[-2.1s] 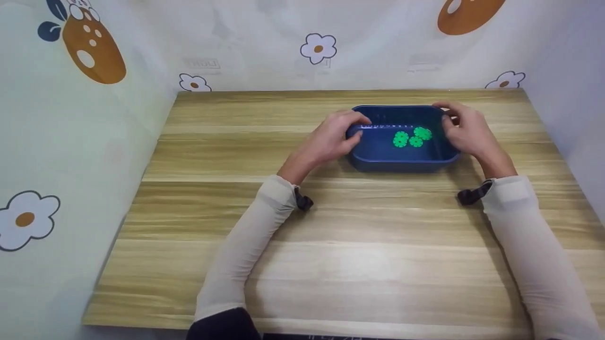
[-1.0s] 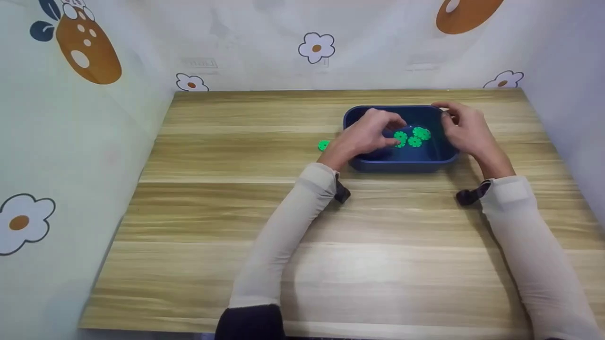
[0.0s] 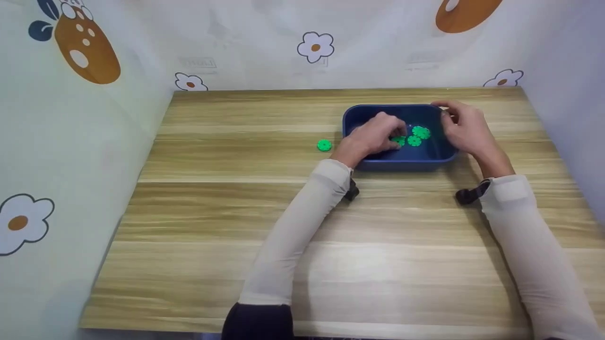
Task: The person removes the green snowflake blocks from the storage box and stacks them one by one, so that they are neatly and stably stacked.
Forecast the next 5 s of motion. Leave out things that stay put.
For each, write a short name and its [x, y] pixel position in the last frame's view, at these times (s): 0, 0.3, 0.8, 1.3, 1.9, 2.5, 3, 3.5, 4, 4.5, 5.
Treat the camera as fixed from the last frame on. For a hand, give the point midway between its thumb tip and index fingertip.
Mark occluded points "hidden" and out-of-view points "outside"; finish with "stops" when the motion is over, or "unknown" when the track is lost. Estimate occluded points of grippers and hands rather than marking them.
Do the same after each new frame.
green snowflake block: [399, 142] [399, 140] [404, 131] [394, 129] [369, 120] [344, 124] [327, 134] [325, 143] stops
left hand: [399, 145] [400, 143] [406, 135] [399, 135] [374, 126] [345, 128] [328, 139] [325, 147] stops

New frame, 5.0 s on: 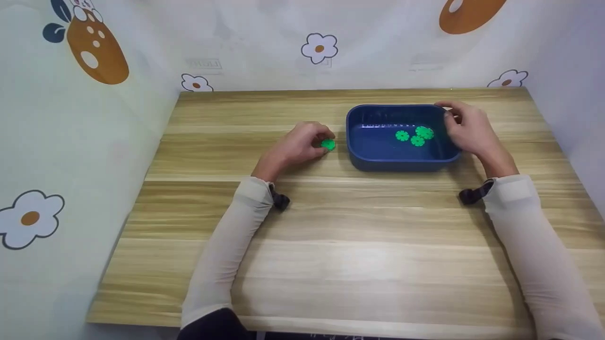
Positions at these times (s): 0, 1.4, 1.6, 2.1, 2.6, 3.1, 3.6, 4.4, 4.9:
left hand: [327, 148] [347, 122] [357, 124] [381, 123] [394, 118] [401, 124] [405, 131] [405, 141] [407, 142]

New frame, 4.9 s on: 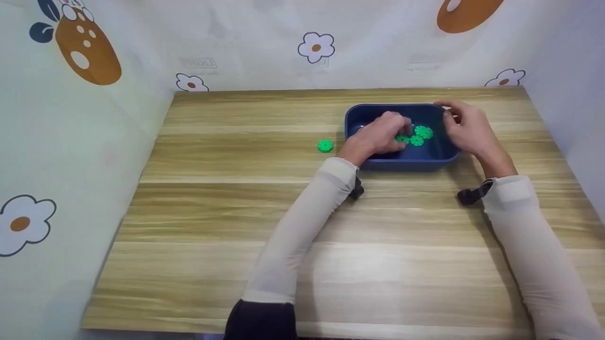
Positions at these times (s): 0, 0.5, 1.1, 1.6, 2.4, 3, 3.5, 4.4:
green snowflake block: [403, 140] [406, 135] [399, 126] [381, 129] [346, 124] [336, 128] [327, 142] [325, 144]
left hand: [405, 143] [408, 138] [403, 130] [384, 134] [350, 131] [338, 134] [329, 146] [325, 151]

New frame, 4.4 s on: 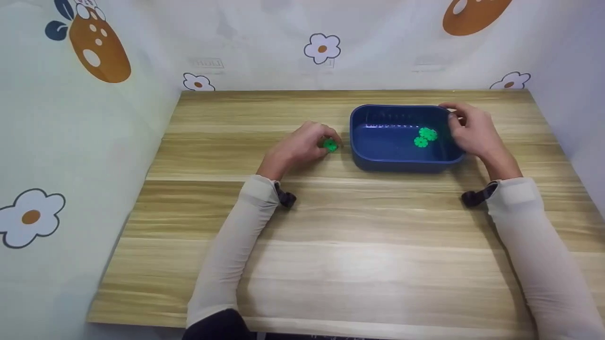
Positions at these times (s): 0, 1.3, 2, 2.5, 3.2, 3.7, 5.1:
left hand: [330, 151] [333, 148] [356, 125] [391, 131] [416, 139] [422, 143] [411, 147]

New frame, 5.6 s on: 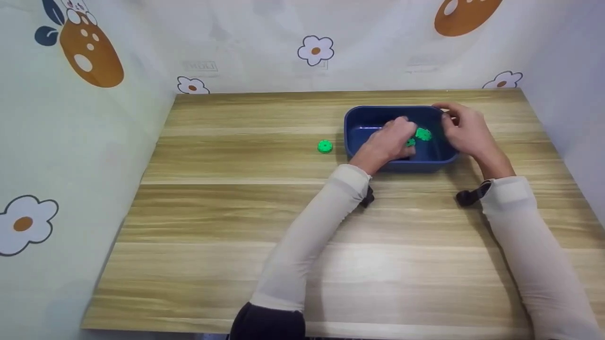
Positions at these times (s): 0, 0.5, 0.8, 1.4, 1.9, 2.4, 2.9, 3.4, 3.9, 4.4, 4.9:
green snowflake block: [409, 143] [409, 138] [404, 135] [382, 126] [360, 124] [340, 124] [328, 133] [326, 143] stops
left hand: [407, 147] [412, 141] [407, 139] [385, 132] [366, 130] [343, 130] [330, 138] [326, 147] stops

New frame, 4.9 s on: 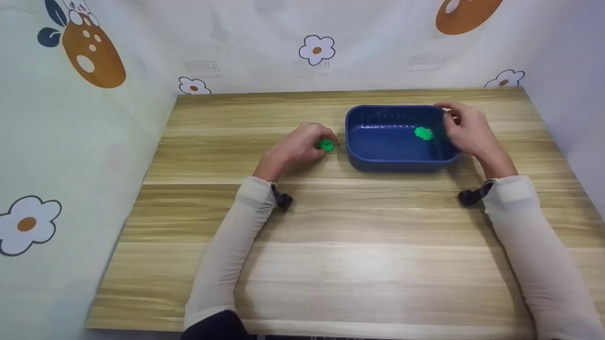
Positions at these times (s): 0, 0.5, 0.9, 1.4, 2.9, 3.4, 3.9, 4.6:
green snowflake block: [421, 132] [421, 132] [421, 132] [421, 132] [423, 134] [420, 139] [417, 140] [408, 138]
green snowflake block: [426, 135] [426, 135] [426, 135] [426, 135] [427, 135] [423, 140] [420, 140] [413, 137]
left hand: [327, 150] [330, 142] [338, 125] [362, 126] [424, 139] [423, 145] [419, 144] [403, 143]

